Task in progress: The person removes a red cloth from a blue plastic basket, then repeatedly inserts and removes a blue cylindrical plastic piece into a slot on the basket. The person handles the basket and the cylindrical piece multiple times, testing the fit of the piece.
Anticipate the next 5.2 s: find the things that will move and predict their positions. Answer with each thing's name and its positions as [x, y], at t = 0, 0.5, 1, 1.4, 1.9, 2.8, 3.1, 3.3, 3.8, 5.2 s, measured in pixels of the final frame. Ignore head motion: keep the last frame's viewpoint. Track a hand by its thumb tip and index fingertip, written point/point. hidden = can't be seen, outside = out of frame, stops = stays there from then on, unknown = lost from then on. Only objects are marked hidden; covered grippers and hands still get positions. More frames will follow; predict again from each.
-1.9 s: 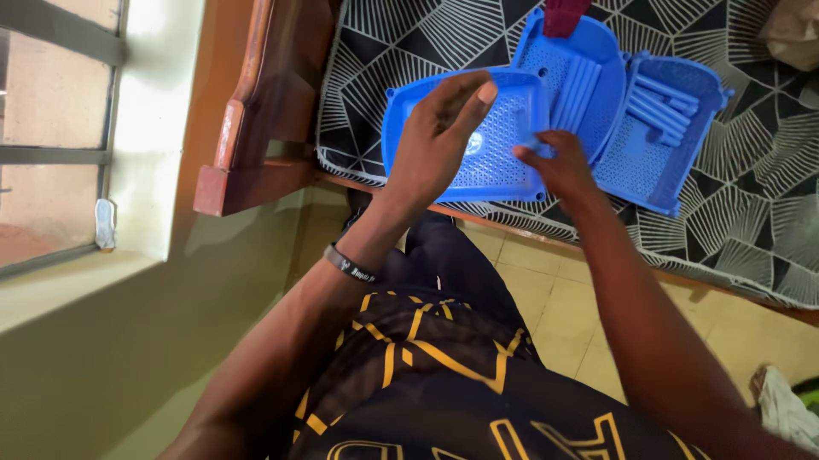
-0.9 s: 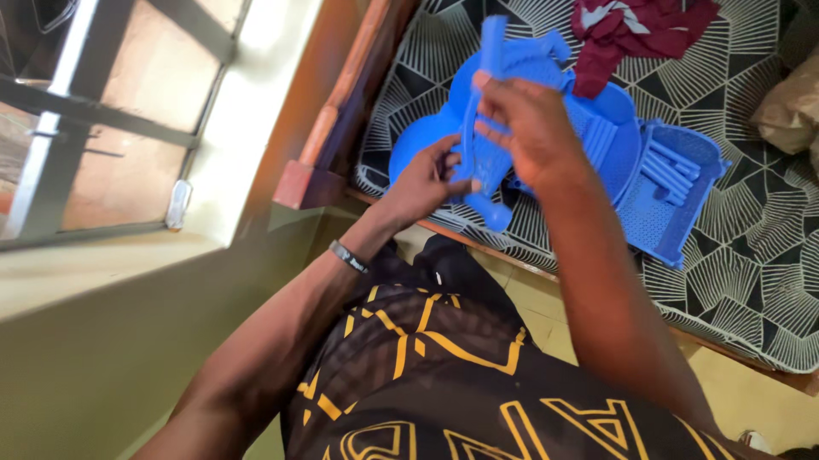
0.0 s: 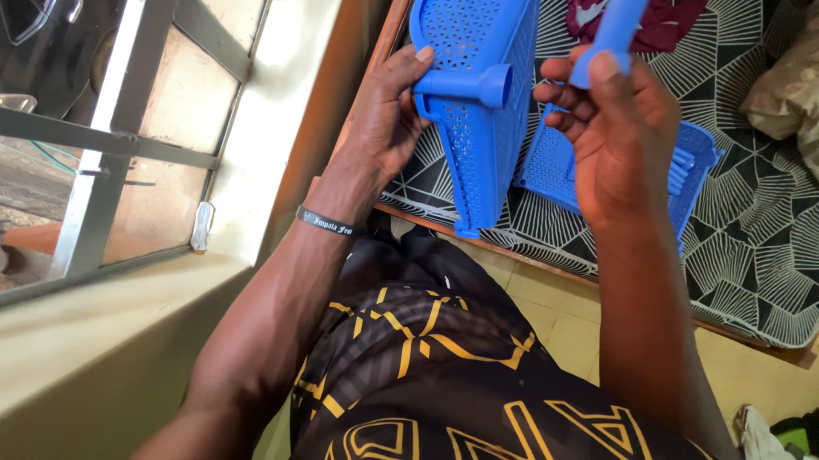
blue perforated plastic basket: [479, 102] [441, 100] [436, 133] [431, 127] [445, 139] [428, 181] [411, 183] [411, 184] [411, 166] [405, 162]
blue cylindrical plastic leg: [612, 38] [578, 19] [458, 78] [460, 97] [475, 106] [428, 22] [397, 39] [408, 31] hidden [444, 83]
left hand: [427, 50]/[441, 51] [411, 72]/[418, 54] [397, 73]/[460, 98] [375, 61]/[426, 60] [415, 66]/[436, 53] [380, 114]/[434, 118] [379, 118]/[435, 108] [379, 115]/[437, 127] [382, 70]/[397, 128] [361, 54]/[371, 126]
right hand: [599, 67]/[578, 60] [552, 51]/[542, 59] [456, 105]/[473, 78] [452, 126]/[470, 89] [466, 135]/[482, 89] [437, 38]/outside [393, 76]/[395, 14] [392, 64]/outside [428, 9]/outside [447, 118]/[466, 70]

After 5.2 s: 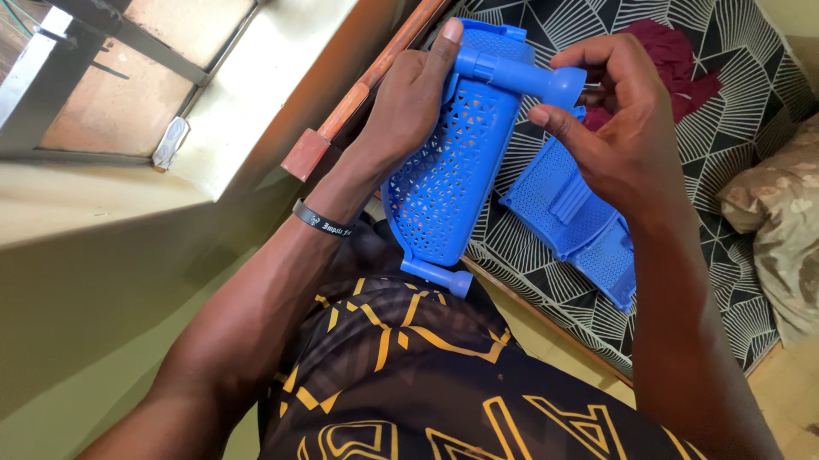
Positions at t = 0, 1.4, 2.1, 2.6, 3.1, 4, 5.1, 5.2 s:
blue perforated plastic basket: [458, 151] [456, 145] [456, 132] [451, 141] [469, 130] [505, 140] [516, 143] [519, 143]
blue cylindrical plastic leg: [535, 82] [518, 97] [511, 105] [507, 88] [549, 56] [586, 115] [536, 137] [537, 137]
left hand: [451, 31]/[431, 107] [479, 51]/[437, 116] [476, 50]/[452, 75] [467, 47]/[460, 29] [483, 31]/[500, 45] [504, 60]/[518, 116] [527, 66]/[543, 88] [513, 72]/[541, 96]
right hand: [527, 116]/[561, 75] [539, 94]/[542, 108] [494, 113]/[527, 89] [503, 68]/[512, 83] [546, 58]/[563, 48] [642, 86]/outside [554, 133]/outside [599, 37]/outside

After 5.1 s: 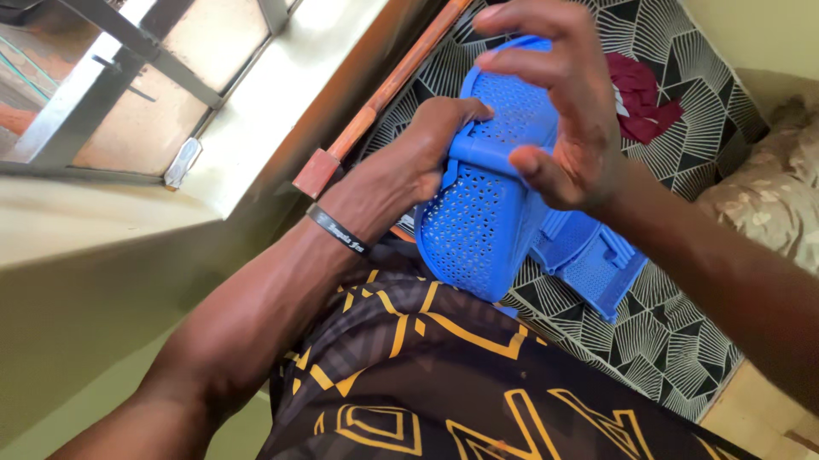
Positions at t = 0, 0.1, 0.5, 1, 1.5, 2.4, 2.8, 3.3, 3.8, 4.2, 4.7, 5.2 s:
blue perforated plastic basket: [489, 172] [492, 172] [511, 199] [489, 173] [497, 166] [478, 164] [485, 160] [481, 157] [496, 155] [494, 153] [504, 150] [498, 133]
blue cylindrical plastic leg: [502, 157] [504, 159] [495, 162] [493, 155] [513, 148] [519, 152] [519, 135] [520, 131] [537, 139] [542, 146] stops
left hand: [494, 106]/[509, 125] [482, 112]/[508, 132] [474, 130]/[507, 147] [456, 120]/[478, 137] [471, 141]/[495, 149] [470, 138]/[494, 143] [463, 119]/[495, 124] [466, 113]/[494, 126] [483, 117]/[507, 114] [496, 135]/[509, 120] [487, 144]/[496, 103] [513, 150]/[485, 75]
right hand: [515, 151]/[491, 49] [544, 79]/[530, 19] [564, 45]/[548, 35] [497, 182]/[503, 133] [528, 139]/[535, 139] [540, 134]/[543, 134] [536, 137]/[536, 159] [533, 157]/[550, 119] [560, 127]/[555, 158] [542, 187]/[568, 146] [535, 170]/[549, 183] [567, 126]/[551, 195]

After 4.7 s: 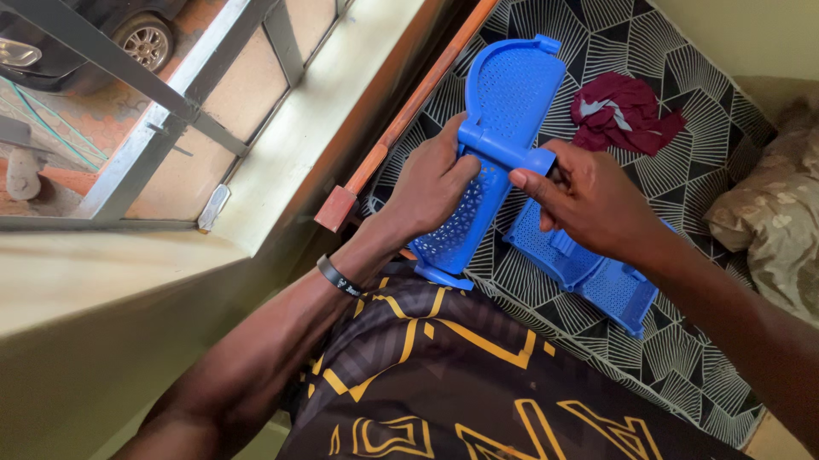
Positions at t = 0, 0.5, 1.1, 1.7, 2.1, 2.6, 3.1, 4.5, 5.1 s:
blue perforated plastic basket: [486, 164] [479, 148] [468, 166] [459, 165] [467, 165] [471, 164] [471, 166] [490, 172] [508, 170]
blue cylindrical plastic leg: [518, 156] [517, 159] [511, 154] [501, 155] [516, 150] [524, 154] [524, 158] [550, 158] [551, 164]
left hand: [470, 159]/[475, 120] [494, 163]/[461, 96] [475, 141]/[453, 82] [459, 143]/[458, 96] [472, 136]/[472, 87] [478, 138]/[480, 89] [487, 142]/[493, 93] [501, 163]/[493, 86] [506, 164]/[509, 79]
right hand: [516, 180]/[532, 191] [542, 137]/[536, 201] [512, 177]/[527, 178] [516, 182]/[531, 155] [520, 175]/[528, 151] [535, 161]/[524, 177] [552, 147]/[529, 184] [503, 201]/[534, 94] [651, 77]/[626, 45]

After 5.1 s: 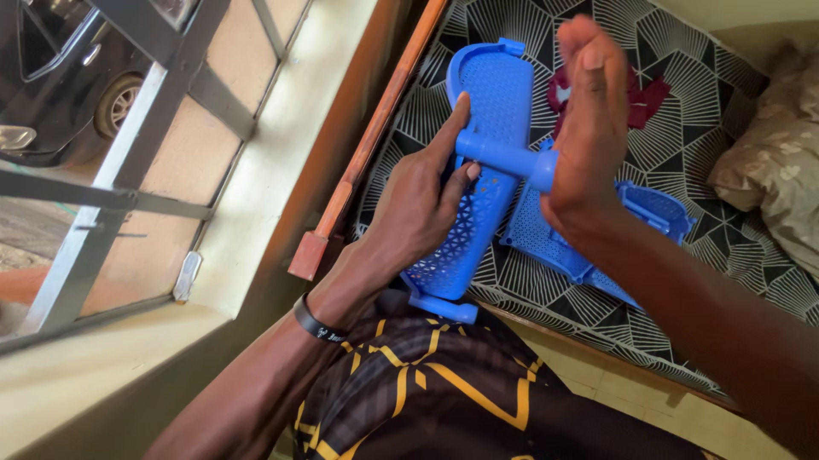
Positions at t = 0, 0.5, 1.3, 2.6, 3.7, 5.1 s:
blue perforated plastic basket: [476, 176] [475, 165] [482, 163] [466, 164] [444, 184] [452, 171]
blue cylindrical plastic leg: [520, 162] [527, 158] [520, 159] [501, 161] [492, 155] [477, 167]
left hand: [474, 170]/[459, 85] [471, 168]/[460, 83] [471, 169]/[448, 84] [463, 163]/[446, 83] [447, 137]/[454, 101] [448, 145]/[454, 115]
right hand: [599, 58]/[572, 28] [612, 107]/[569, 63] [593, 76]/[579, 29] [577, 88]/[551, 64] [506, 170]/[522, 140] [517, 166]/[483, 201]

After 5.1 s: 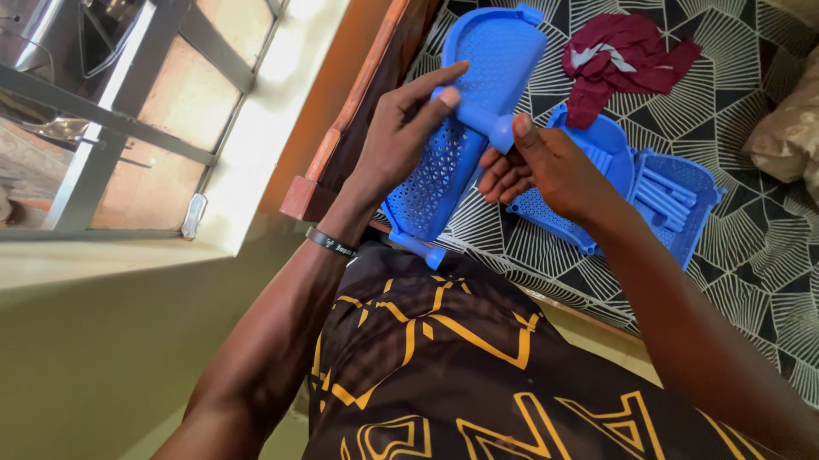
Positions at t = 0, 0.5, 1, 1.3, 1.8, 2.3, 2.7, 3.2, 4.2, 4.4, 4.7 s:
blue perforated plastic basket: [458, 128] [454, 119] [474, 121] [485, 118] [486, 104] [474, 87] [504, 121] [467, 147] [460, 123] [461, 124] [473, 113]
blue cylindrical plastic leg: [486, 124] [491, 68] [534, 60] hidden hidden hidden [584, 25] [513, 119] [508, 112] [509, 114] [515, 137]
left hand: [453, 99]/[463, 68] [442, 58]/[453, 26] [469, 48]/[479, 51] [461, 31]/[449, 50] [466, 57]/[472, 54] [437, 49]/[451, 46] [455, 85]/[484, 94] [468, 89]/[470, 111] [461, 59]/[461, 69] [464, 60]/[462, 70] [482, 77]/[471, 81]
right hand: [526, 121]/[494, 163] [585, 46]/[581, 38] [533, 52]/[546, 21] [502, 117]/[512, 78] [553, 54]/[535, 54] [577, 80]/[547, 52] [491, 137]/[531, 69] [705, 54]/[654, 27] [518, 129]/[524, 108] [526, 125]/[523, 113] [527, 109]/[508, 152]

